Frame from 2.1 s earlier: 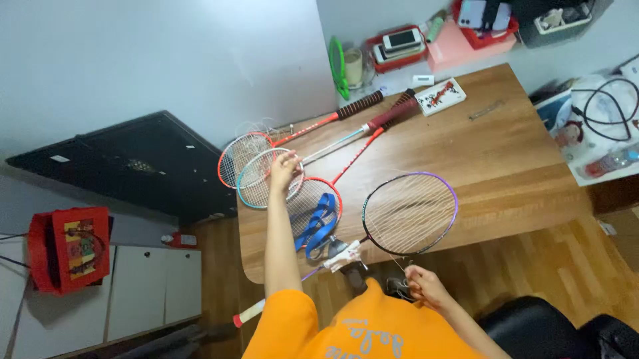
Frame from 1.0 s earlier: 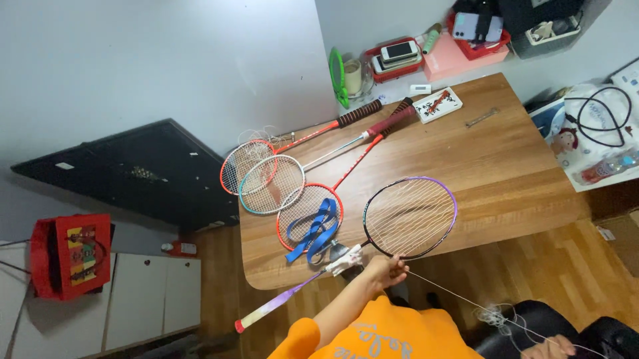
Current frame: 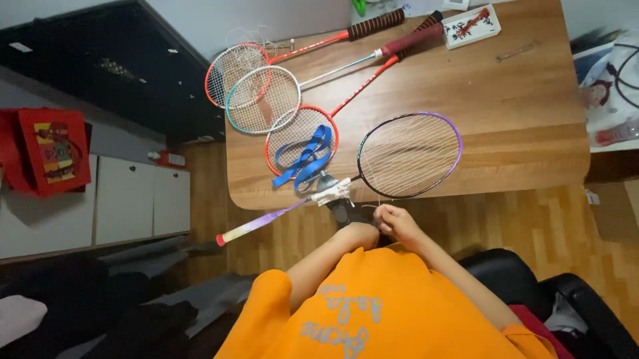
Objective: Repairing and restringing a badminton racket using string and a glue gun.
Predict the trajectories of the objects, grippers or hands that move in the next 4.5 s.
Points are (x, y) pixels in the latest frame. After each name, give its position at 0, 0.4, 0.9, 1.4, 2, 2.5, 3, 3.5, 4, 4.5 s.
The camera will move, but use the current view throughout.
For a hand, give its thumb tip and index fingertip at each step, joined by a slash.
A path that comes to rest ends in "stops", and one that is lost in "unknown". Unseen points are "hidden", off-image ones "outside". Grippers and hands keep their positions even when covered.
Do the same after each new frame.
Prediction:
thin white racket string: (378, 204) (376, 207) (367, 207) (374, 208) (347, 207) (348, 204) (351, 205) (376, 211) (375, 207) (376, 200)
left hand: (368, 249)/(370, 249) (362, 251)/(369, 248) (342, 182)/(343, 184) (357, 134)/(354, 139) (355, 132)/(353, 137) (354, 121)/(353, 122) (361, 122)/(363, 111) (361, 208)/(364, 216) (366, 191)/(374, 196) (369, 189)/(372, 193)
right hand: (381, 206)/(376, 213) (378, 211)/(379, 216) (373, 208)/(376, 215) (380, 206)/(378, 216) (357, 203)/(353, 212) (359, 205)/(350, 212) (358, 208)/(350, 212) (389, 217)/(379, 221) (386, 214)/(379, 212) (382, 206)/(369, 206)

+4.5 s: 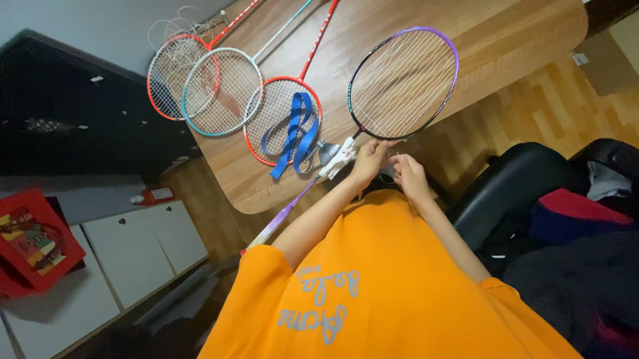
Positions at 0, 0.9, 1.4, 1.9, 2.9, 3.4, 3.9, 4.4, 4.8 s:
left hand: (382, 142)/(386, 145) (388, 140)/(388, 144) (388, 141)/(388, 144) (388, 140)/(388, 142) (393, 139)/(393, 142) (392, 142)/(395, 138) stops
right hand: (403, 156)/(388, 161) (394, 143)/(396, 140) stops

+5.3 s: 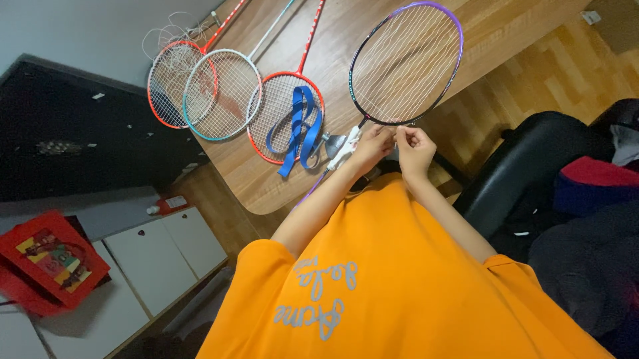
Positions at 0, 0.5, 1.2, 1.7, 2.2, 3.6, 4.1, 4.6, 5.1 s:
thin white racket string: (396, 130) (396, 128) (392, 132) (370, 96) (383, 78) stops
left hand: (395, 129)/(395, 120) (391, 144)/(379, 141) (392, 129)/(393, 119) (366, 85)/(364, 84) (370, 93)/(371, 83) (369, 89)/(370, 65) (370, 88)/(369, 64) (381, 76)/(368, 66) (380, 76)/(368, 70)
right hand: (399, 129)/(399, 128) (400, 123)/(415, 128) (396, 128)/(409, 132) (373, 100)/(376, 88) (390, 76)/(391, 74) (392, 71)/(398, 73) stops

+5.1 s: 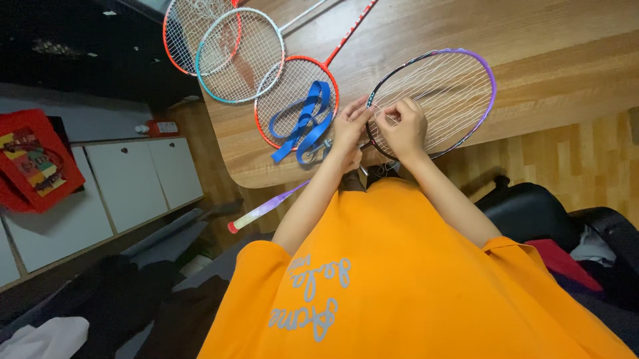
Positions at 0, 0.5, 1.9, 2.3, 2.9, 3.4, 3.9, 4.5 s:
right hand: (383, 113)/(387, 116) (382, 114)/(386, 116) (379, 114)/(382, 118) (378, 118)/(382, 110) (378, 111)/(377, 108) (377, 106)/(381, 104) stops

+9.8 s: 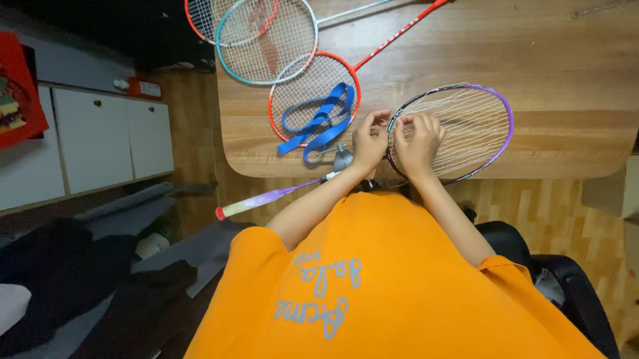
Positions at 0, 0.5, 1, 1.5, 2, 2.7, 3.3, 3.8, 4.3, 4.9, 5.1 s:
left hand: (379, 130)/(390, 112) (381, 130)/(389, 113) (379, 131)/(384, 114) (377, 133)/(388, 114) (379, 132)/(390, 115) (380, 132)/(391, 115) (381, 132)/(391, 116) (383, 130)/(390, 114) (388, 123)/(387, 123) stops

